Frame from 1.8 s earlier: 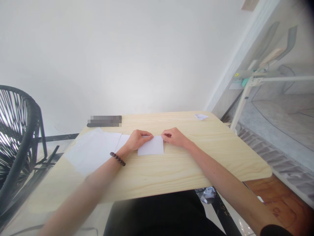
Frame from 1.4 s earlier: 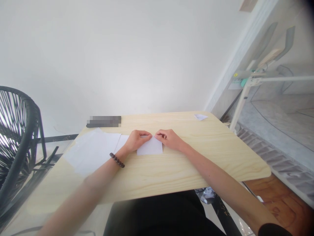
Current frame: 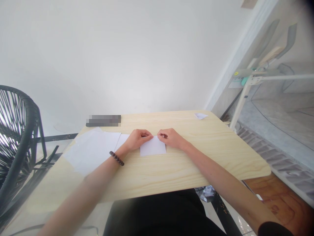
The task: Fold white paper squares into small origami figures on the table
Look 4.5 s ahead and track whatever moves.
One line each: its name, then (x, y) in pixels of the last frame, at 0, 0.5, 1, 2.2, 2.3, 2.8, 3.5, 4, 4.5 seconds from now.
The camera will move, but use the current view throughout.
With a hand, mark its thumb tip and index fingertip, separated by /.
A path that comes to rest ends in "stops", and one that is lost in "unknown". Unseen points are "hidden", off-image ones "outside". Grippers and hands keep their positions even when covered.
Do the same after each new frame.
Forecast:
folded white paper: (153, 146) (154, 144) (162, 142) (154, 142) (154, 141) (153, 142) stops
right hand: (160, 137)/(159, 140) (161, 134)/(159, 136) (169, 131)/(168, 134) (160, 137)/(155, 134) (160, 138)/(154, 134) (161, 140)/(155, 138) (161, 140)/(155, 138) (162, 140)/(155, 140) (159, 139)/(157, 140)

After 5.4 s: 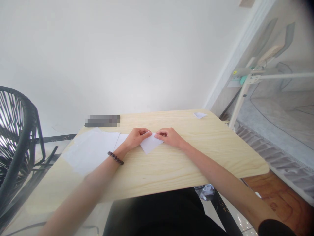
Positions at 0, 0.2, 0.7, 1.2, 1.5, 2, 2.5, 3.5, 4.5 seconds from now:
folded white paper: (151, 143) (151, 144) (152, 147) (150, 146) (153, 151) (155, 151) (155, 151) (152, 147) (151, 146)
left hand: (152, 133)/(152, 136) (152, 134)/(152, 137) (153, 137)/(153, 140) (151, 136)/(151, 139) (155, 140)/(154, 143) (152, 140)/(153, 145) (151, 140)/(153, 144) (152, 137)/(152, 140) (151, 136)/(152, 140)
right hand: (157, 137)/(156, 138) (157, 137)/(157, 139) (157, 139)/(157, 142) (162, 141)/(165, 145) (159, 141)/(160, 144) (158, 141)/(159, 144) (158, 141)/(159, 143) (157, 138)/(158, 141) (158, 137)/(158, 140)

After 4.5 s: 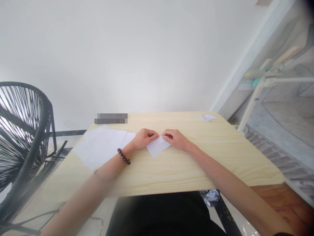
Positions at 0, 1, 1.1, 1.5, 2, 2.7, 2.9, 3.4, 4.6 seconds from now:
right hand: (165, 138)/(164, 140) (169, 140)/(167, 142) (170, 140)/(168, 143) (171, 139)/(170, 143) (170, 139)/(171, 143) (167, 140)/(169, 143) (169, 139)/(169, 142) (166, 139)/(167, 143) (171, 138)/(173, 142)

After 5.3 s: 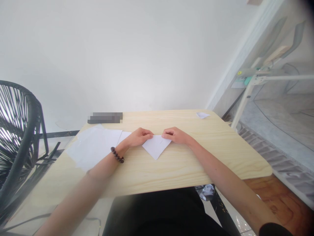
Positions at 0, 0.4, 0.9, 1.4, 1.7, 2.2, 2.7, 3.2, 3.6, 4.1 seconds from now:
right hand: (163, 137)/(166, 141) (161, 137)/(163, 141) (160, 139)/(162, 142) (163, 138)/(170, 140) (164, 137)/(171, 139) (164, 137)/(174, 137) (163, 137)/(167, 141) (162, 134)/(166, 137) (164, 133)/(164, 135) (163, 134)/(162, 133)

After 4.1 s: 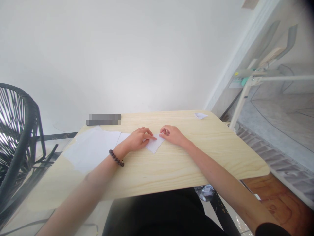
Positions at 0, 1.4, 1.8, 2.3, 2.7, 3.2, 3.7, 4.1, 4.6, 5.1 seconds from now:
folded white paper: (155, 143) (155, 133) (156, 132) (154, 131) (155, 130) (155, 132) stops
left hand: (148, 139)/(157, 140) (150, 140)/(155, 134) (151, 139)/(154, 136) (153, 140)/(155, 136) (152, 141)/(155, 139) stops

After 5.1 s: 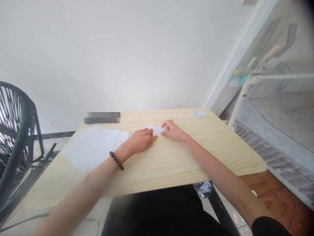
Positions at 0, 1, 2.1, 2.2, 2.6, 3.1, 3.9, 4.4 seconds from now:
right hand: (164, 133)/(163, 128) (159, 135)/(162, 132) (157, 137)/(162, 132) (157, 137)/(162, 132) (157, 137)/(162, 132) (162, 134)/(162, 130) (163, 134)/(162, 127) (157, 137)/(161, 128)

